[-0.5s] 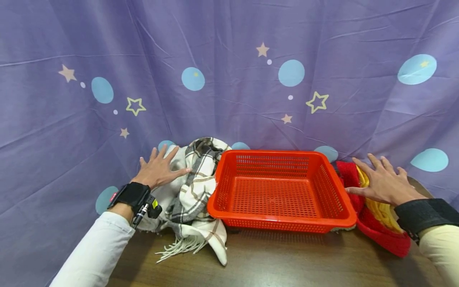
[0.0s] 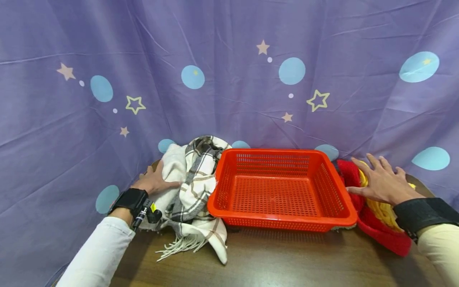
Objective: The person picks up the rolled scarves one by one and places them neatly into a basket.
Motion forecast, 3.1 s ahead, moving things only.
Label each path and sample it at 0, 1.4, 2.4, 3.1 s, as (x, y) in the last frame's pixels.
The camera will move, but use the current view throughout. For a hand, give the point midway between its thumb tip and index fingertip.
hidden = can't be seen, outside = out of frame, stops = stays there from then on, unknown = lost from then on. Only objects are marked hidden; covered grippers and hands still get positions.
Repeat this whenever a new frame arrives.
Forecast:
white rolled scarf: (171, 175) (167, 174) (166, 175) (160, 147)
left hand: (165, 172) (159, 174) (153, 176) (148, 143)
right hand: (345, 174) (348, 172) (348, 172) (348, 160)

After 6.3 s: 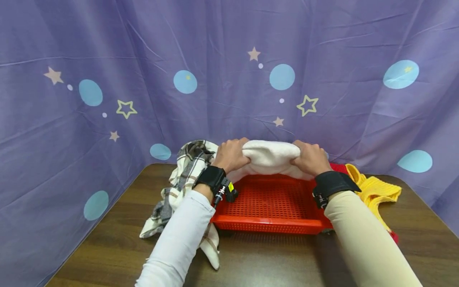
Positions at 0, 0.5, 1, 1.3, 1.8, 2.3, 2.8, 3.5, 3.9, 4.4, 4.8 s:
white rolled scarf: (270, 158) (270, 167) (267, 173) (267, 176) (267, 177) stops
left hand: (243, 151) (245, 161) (240, 168) (239, 171) (238, 174) (238, 173) (239, 173) (239, 173) (240, 173) (243, 170) (227, 146)
right hand: (288, 156) (285, 165) (284, 171) (283, 174) (283, 176) (284, 177) (284, 178) (283, 178) (283, 178) (282, 175) (280, 166)

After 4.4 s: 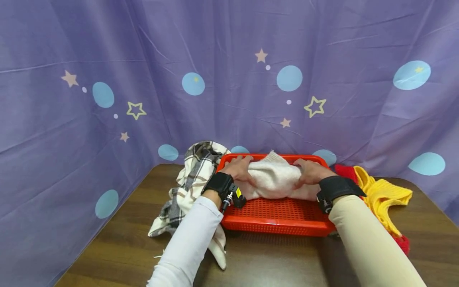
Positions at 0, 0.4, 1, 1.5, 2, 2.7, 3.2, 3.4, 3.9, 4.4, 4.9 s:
plaid fringed scarf: (190, 192) (190, 192) (190, 192) (199, 195) (201, 192) (194, 188) (195, 190) (195, 189) (188, 172) (187, 147) (210, 143)
left hand: (250, 170) (234, 147) (189, 176) (192, 188) (192, 187) (179, 187) (179, 188) (179, 186) (167, 161) (163, 132) (191, 128)
right hand: (288, 176) (287, 167) (295, 165) (296, 166) (303, 164) (304, 164) (300, 162) (303, 162) (303, 159) (296, 151) (285, 147)

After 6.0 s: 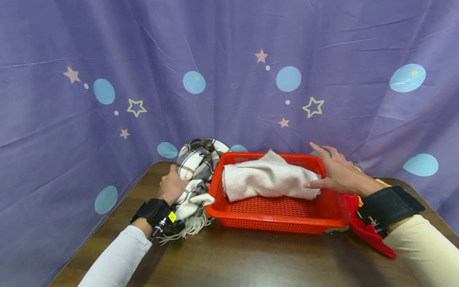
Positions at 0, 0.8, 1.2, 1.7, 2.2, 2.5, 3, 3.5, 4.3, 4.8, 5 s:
left hand: (179, 174) (224, 175) (238, 184) (236, 195) (239, 196) (236, 196) (235, 204) (236, 198) stops
right hand: (302, 164) (305, 188) (300, 190) (298, 191) (298, 193) (298, 194) (298, 193) (298, 194) (299, 196) (302, 208) (302, 202)

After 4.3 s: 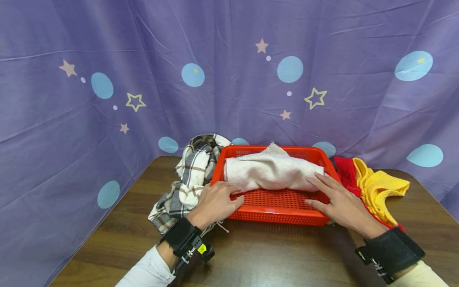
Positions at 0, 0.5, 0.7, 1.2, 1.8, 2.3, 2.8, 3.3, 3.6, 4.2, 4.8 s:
plaid fringed scarf: (191, 182) (191, 182) (191, 182) (191, 182) (191, 182) (191, 182) (191, 182) (191, 182) (199, 179) (202, 180) (194, 175)
left hand: (237, 192) (238, 192) (237, 192) (237, 193) (237, 193) (238, 193) (239, 185) (194, 158) (193, 169) (190, 172) (177, 157)
right hand: (301, 189) (304, 202) (304, 196) (299, 189) (309, 205) (305, 200) (302, 190) stops

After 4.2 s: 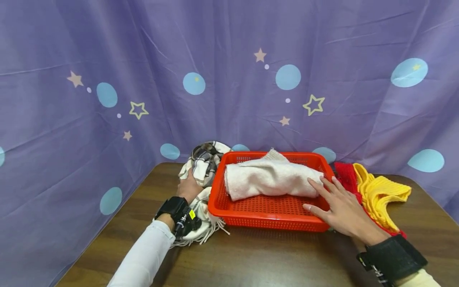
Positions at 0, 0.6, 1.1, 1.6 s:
plaid fringed scarf: (202, 185) (194, 179) (194, 153) (212, 135)
left hand: (191, 178) (179, 163) (175, 136) (196, 113)

